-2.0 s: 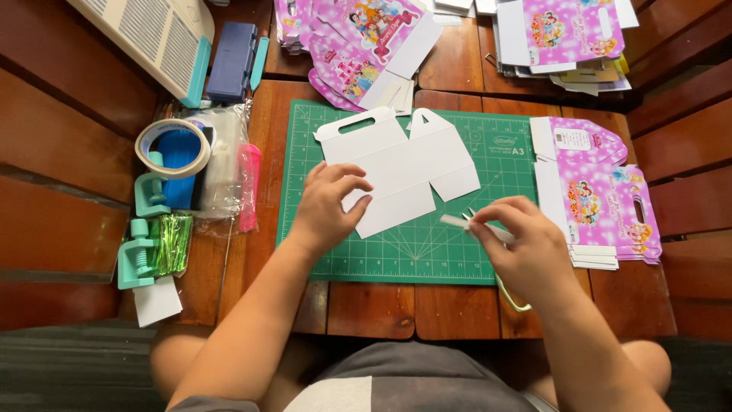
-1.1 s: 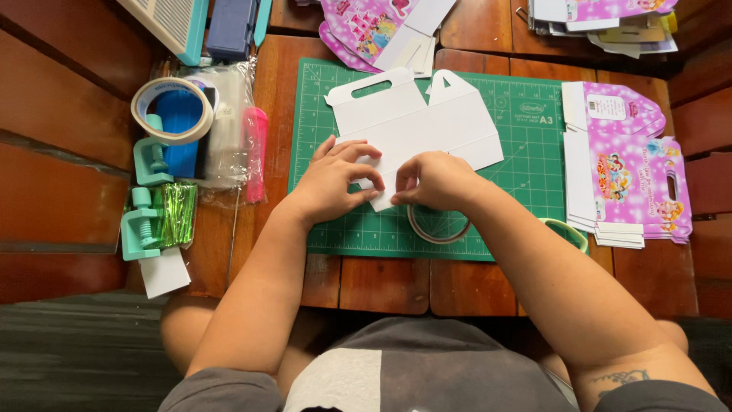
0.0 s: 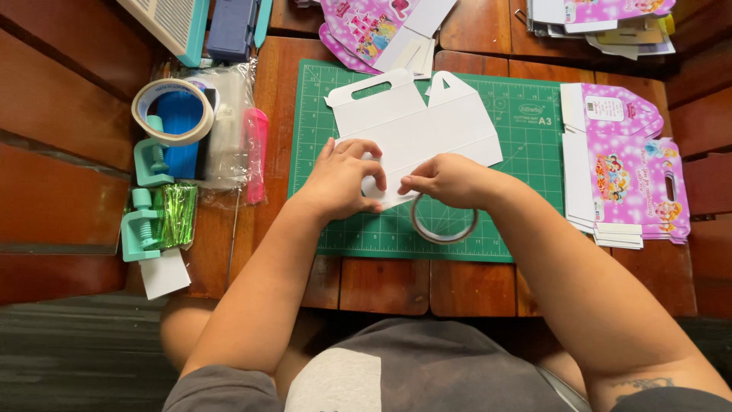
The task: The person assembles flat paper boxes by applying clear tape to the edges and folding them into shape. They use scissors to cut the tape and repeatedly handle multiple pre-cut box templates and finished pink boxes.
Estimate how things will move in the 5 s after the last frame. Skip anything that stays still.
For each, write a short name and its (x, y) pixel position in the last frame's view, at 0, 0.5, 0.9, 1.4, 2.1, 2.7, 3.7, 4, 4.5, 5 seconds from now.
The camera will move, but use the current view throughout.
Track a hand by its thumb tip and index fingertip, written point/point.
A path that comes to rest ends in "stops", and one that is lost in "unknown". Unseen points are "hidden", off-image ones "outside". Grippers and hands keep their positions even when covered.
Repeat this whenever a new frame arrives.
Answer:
thin white tape roll: (444, 214) (482, 189) (493, 188) (493, 189) (495, 188) (495, 184) (487, 164) (488, 163) (466, 168) (475, 157)
left hand: (381, 212)/(379, 191) (380, 211)/(379, 191) (380, 212)/(379, 192) (379, 212)/(378, 192) (410, 196)/(379, 163) (414, 222)/(422, 189) (461, 221)/(444, 179) (460, 219)/(446, 180) (458, 185)/(455, 168) (459, 179)/(448, 171)
right hand: (405, 181)/(404, 194) (439, 184)/(451, 183) (437, 183)/(450, 178) (436, 180)/(450, 178) (435, 180)/(450, 173) (433, 181)/(448, 170) (484, 158)/(483, 152) (480, 163)/(480, 155) (467, 176)/(460, 165) (540, 258)/(547, 219)

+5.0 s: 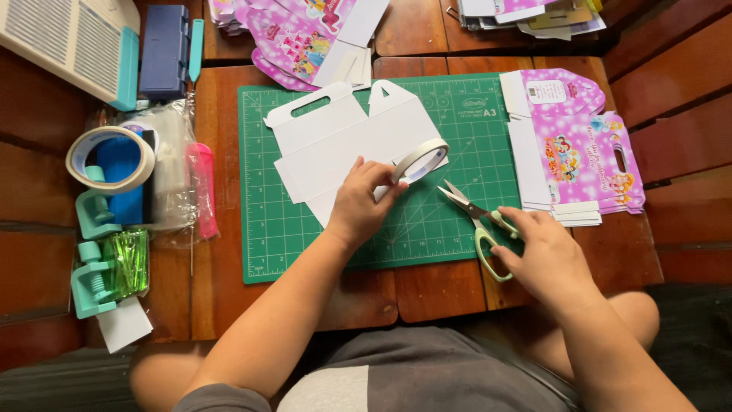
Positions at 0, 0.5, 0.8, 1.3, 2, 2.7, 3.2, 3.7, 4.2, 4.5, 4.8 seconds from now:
thin white tape roll: (420, 161) (419, 159) (420, 159) (420, 159) (416, 158) (279, 118) (297, 122) (432, 212) (461, 220) (467, 223) (473, 214)
scissors with light green handles: (482, 221) (457, 237) (440, 234) (433, 226) (441, 223) (479, 234) stops
left hand: (408, 185)/(396, 179) (407, 183)/(397, 176) (409, 184)/(397, 178) (408, 184)/(397, 179) (403, 178)/(396, 174) (272, 149)/(284, 141) (284, 152)/(295, 141) (396, 200)/(397, 184) (312, 145)/(265, 119) (303, 144)/(266, 117) (307, 172)/(273, 151)
right hand: (501, 251)/(502, 211) (454, 268)/(456, 226) (433, 256)/(443, 222) (428, 248)/(434, 216) (439, 251)/(445, 212) (368, 232)/(367, 197) (412, 200)/(415, 171) (438, 201)/(428, 188) (477, 203)/(464, 201) (477, 216)/(464, 207) (482, 204)/(485, 215)

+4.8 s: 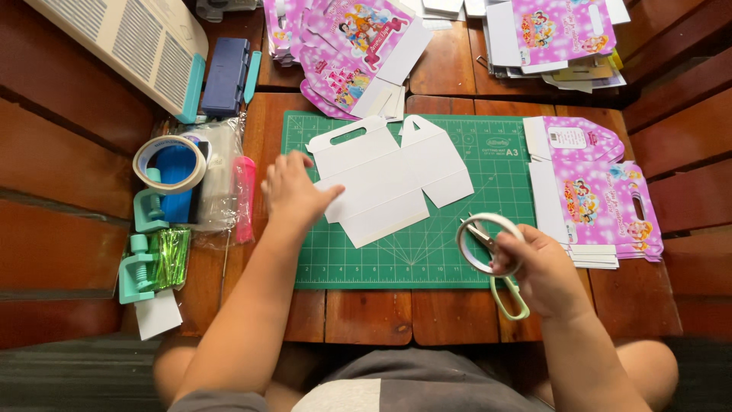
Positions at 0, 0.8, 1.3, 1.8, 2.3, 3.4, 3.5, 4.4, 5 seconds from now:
flat box template, white with pink printed face: (391, 179) (391, 179) (407, 158) (374, 112) (356, 146) stops
thin white tape roll: (491, 244) (498, 165) (508, 145) (520, 206) (473, 255) (451, 230) (444, 229) (462, 206) (455, 245)
left hand: (337, 191)/(308, 169) (346, 203)/(324, 197) (419, 232)/(406, 186) (345, 148)/(320, 136) (334, 170)/(284, 140) (432, 226)/(438, 206) (428, 223)/(433, 201) (431, 227)/(430, 228) (350, 202)/(351, 196)
right hand: (500, 235)/(502, 245) (455, 161)/(466, 165) (476, 142)/(478, 151) (546, 176)/(545, 199) (506, 226)/(486, 233) (484, 233)/(463, 222) (468, 239)/(457, 223) (450, 220)/(454, 209) (428, 235)/(431, 236)

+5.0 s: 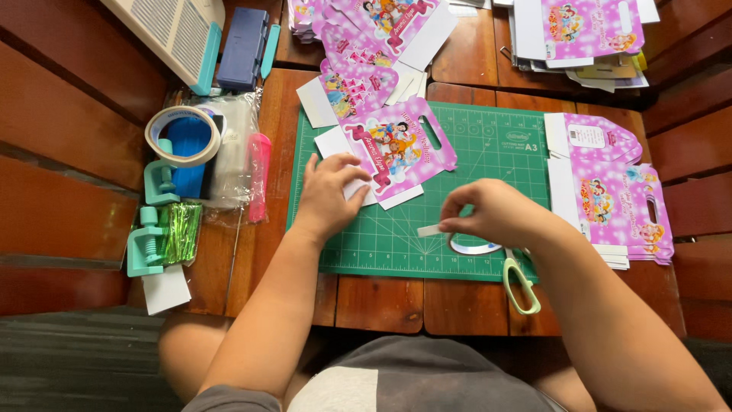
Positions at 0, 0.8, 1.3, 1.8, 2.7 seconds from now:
thin white tape roll: (476, 237) (438, 200) (436, 201) (435, 200) (444, 200)
left hand: (367, 188)/(369, 181) (373, 198)/(380, 191) (372, 198)/(378, 191) (376, 198)/(378, 191) (390, 206)/(381, 184)
right hand: (449, 225)/(451, 226) (397, 197)/(401, 190) (394, 198)/(398, 192) (393, 199)/(396, 193) (401, 188)/(405, 187)

